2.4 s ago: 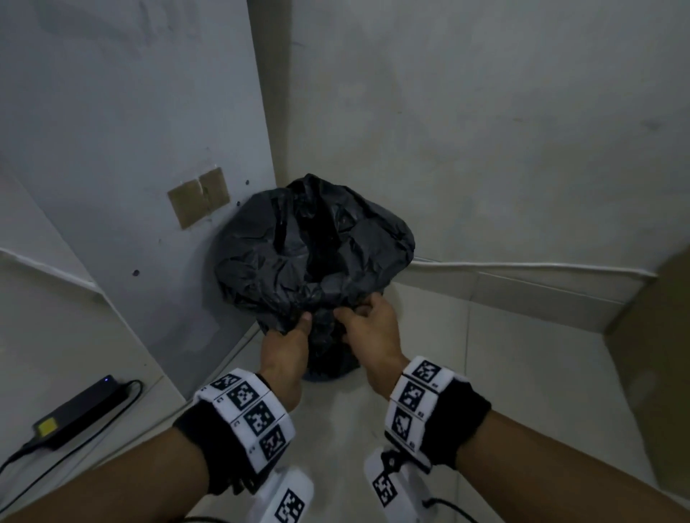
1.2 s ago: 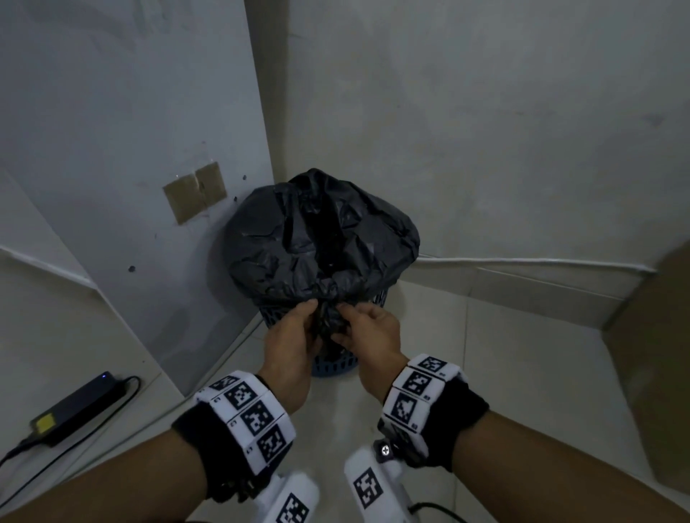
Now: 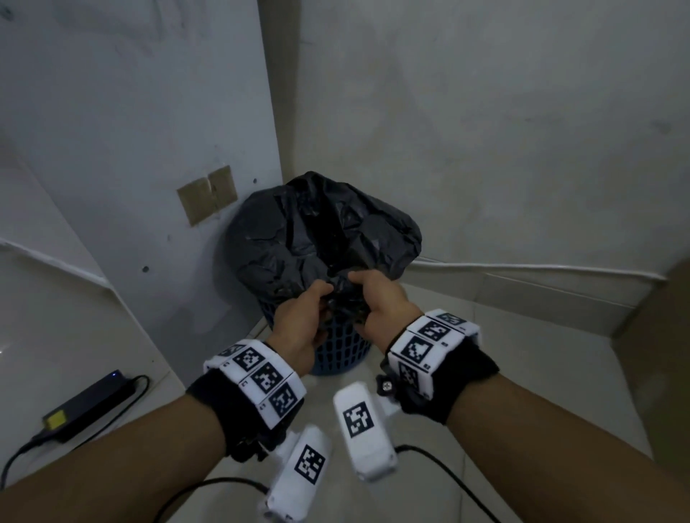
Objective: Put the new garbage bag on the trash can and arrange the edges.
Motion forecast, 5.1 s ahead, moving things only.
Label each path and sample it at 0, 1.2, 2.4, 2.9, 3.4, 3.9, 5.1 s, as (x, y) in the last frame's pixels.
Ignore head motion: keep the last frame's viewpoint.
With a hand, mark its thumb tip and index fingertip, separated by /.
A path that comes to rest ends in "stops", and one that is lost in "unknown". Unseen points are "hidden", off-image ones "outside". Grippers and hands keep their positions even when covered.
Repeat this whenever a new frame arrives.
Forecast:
black garbage bag: (322, 237) (324, 238) (348, 233) (343, 232) (353, 227) (359, 229) (335, 239)
blue plastic mesh trash can: (336, 329) (340, 330) (350, 327) (348, 326) (348, 317) (350, 314) (342, 318)
left hand: (332, 287)/(333, 300) (336, 304)/(343, 304) (339, 269)/(351, 275) (335, 273)/(344, 279) (332, 289)/(332, 285) (333, 289)/(330, 286) (280, 264)/(288, 265)
right hand: (334, 275)/(342, 285) (338, 280)/(345, 280) (358, 276)/(356, 282) (356, 275)/(360, 281) (360, 271)/(363, 280) (358, 270)/(364, 286) (409, 254)/(399, 300)

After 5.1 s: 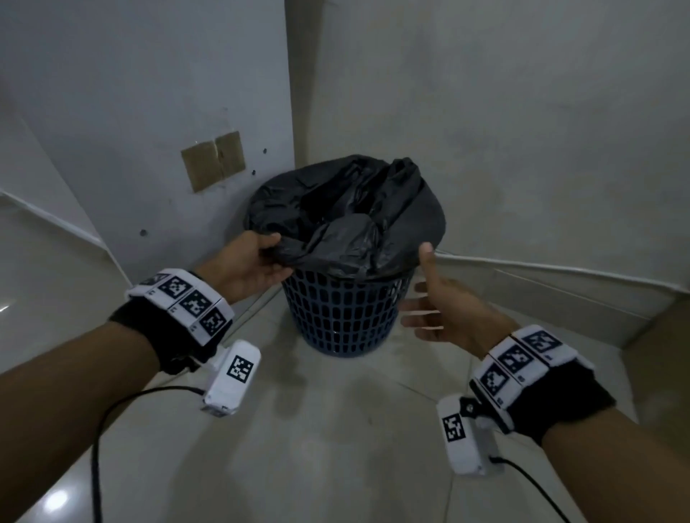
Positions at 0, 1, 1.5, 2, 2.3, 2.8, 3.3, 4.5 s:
left hand: (284, 240)/(293, 241) (289, 224)/(301, 260) (298, 238)/(303, 257) (295, 244)/(299, 258) (316, 245)/(320, 265) (293, 247)/(306, 254) (302, 258)/(308, 251) (303, 246)/(300, 248)
right hand: (422, 241)/(407, 288) (433, 236)/(427, 254) (412, 232)/(385, 266) (410, 274)/(406, 284) (438, 236)/(424, 241) (407, 246)/(408, 246) (369, 260)/(375, 255) (398, 245)/(376, 256)

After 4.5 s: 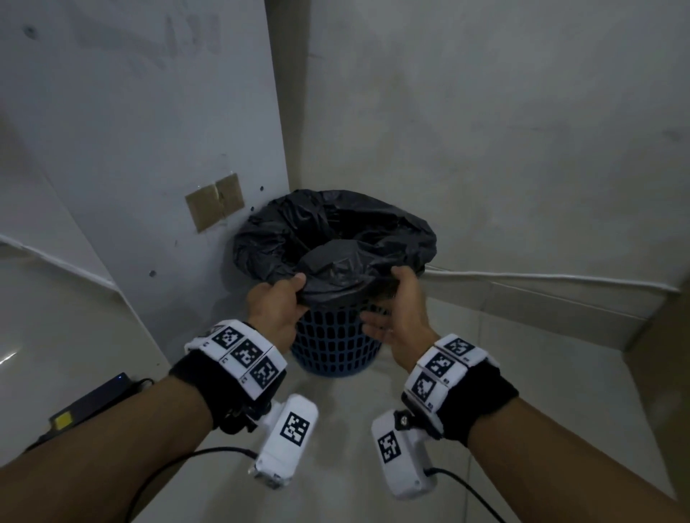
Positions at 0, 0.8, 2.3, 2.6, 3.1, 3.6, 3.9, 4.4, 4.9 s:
left hand: (302, 275)/(299, 277) (298, 276)/(296, 279) (328, 292)/(335, 288) (320, 295)/(320, 291) (323, 272)/(325, 279) (299, 281)/(304, 280) (293, 283)/(299, 284) (289, 281)/(293, 280) (281, 275)/(289, 275)
right hand: (390, 268)/(370, 279) (380, 293)/(373, 290) (363, 280)/(365, 277) (358, 282)/(358, 276) (352, 282)/(351, 285) (397, 259)/(383, 277) (394, 288)/(385, 288) (389, 258)/(384, 271) (379, 280)/(383, 272)

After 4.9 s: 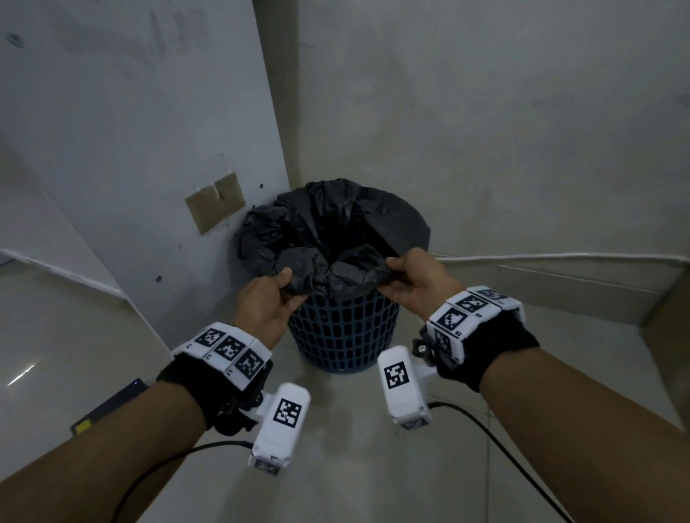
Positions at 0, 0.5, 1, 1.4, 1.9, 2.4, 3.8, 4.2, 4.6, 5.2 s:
left hand: (287, 271)/(295, 271) (286, 265)/(296, 265) (319, 270)/(329, 293) (322, 298)/(322, 297) (308, 266)/(323, 276) (297, 265)/(296, 271) (298, 271)/(304, 271) (295, 267)/(299, 266) (293, 264)/(298, 261) (279, 258)/(285, 257)
right hand: (387, 271)/(389, 262) (376, 274)/(375, 272) (366, 272)/(372, 267) (364, 280)/(367, 276) (347, 277)/(359, 275) (407, 239)/(390, 267) (404, 288)/(405, 276) (419, 271)/(409, 264) (407, 257)/(406, 258) (404, 267)/(400, 258)

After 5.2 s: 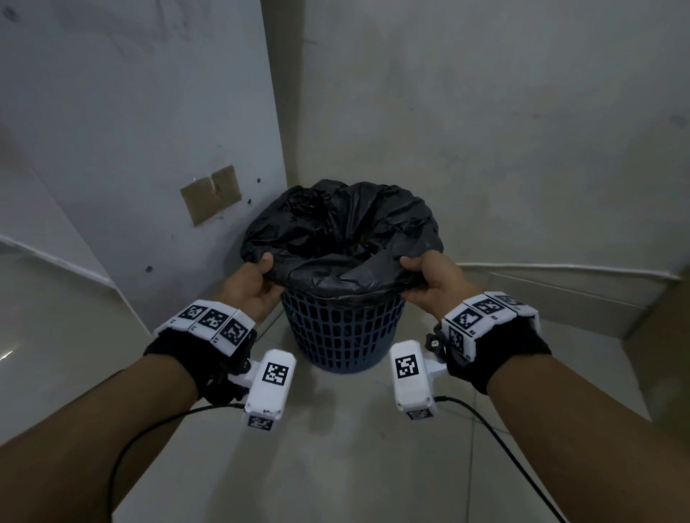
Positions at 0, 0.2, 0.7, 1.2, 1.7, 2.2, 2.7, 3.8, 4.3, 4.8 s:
left hand: (274, 254)/(279, 253) (261, 241)/(282, 239) (318, 259)/(325, 271) (314, 260)/(321, 260) (297, 261)/(299, 262) (288, 262)/(293, 263) (284, 258)/(286, 259) (303, 259)/(305, 258) (305, 265)/(311, 266) (279, 263)/(283, 263)
right hand: (399, 270)/(395, 260) (391, 269)/(396, 261) (390, 272)/(396, 268) (377, 269)/(388, 274) (402, 269)/(380, 268) (385, 282)/(382, 280) (389, 263)/(383, 260) (376, 267)/(398, 258) (374, 271)/(380, 268) (439, 245)/(411, 287)

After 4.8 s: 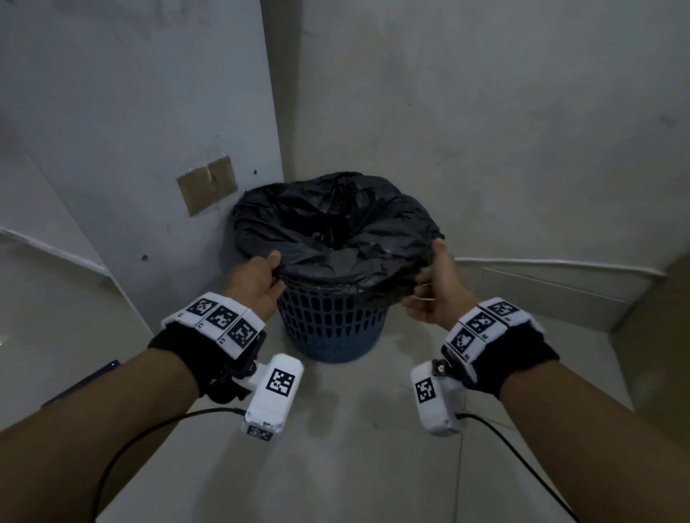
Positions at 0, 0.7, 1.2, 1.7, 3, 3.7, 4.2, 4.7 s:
black garbage bag: (337, 233) (336, 233) (329, 233) (328, 234) (320, 236) (319, 231) (320, 228) (323, 224)
blue plastic mesh trash can: (334, 316) (337, 318) (331, 316) (330, 316) (333, 320) (328, 312) (329, 308) (326, 304)
left hand: (275, 254)/(279, 254) (290, 258)/(301, 272) (291, 251)/(298, 260) (286, 253)/(291, 254) (291, 275)/(303, 272) (269, 266)/(281, 256) (273, 258)/(284, 255) (280, 241)/(292, 244)
right hand: (434, 239)/(406, 279) (394, 248)/(402, 250) (381, 252)/(388, 254) (388, 255)/(396, 268) (384, 274)/(380, 270) (386, 259)/(373, 258) (368, 243)/(368, 253) (364, 250)/(365, 247)

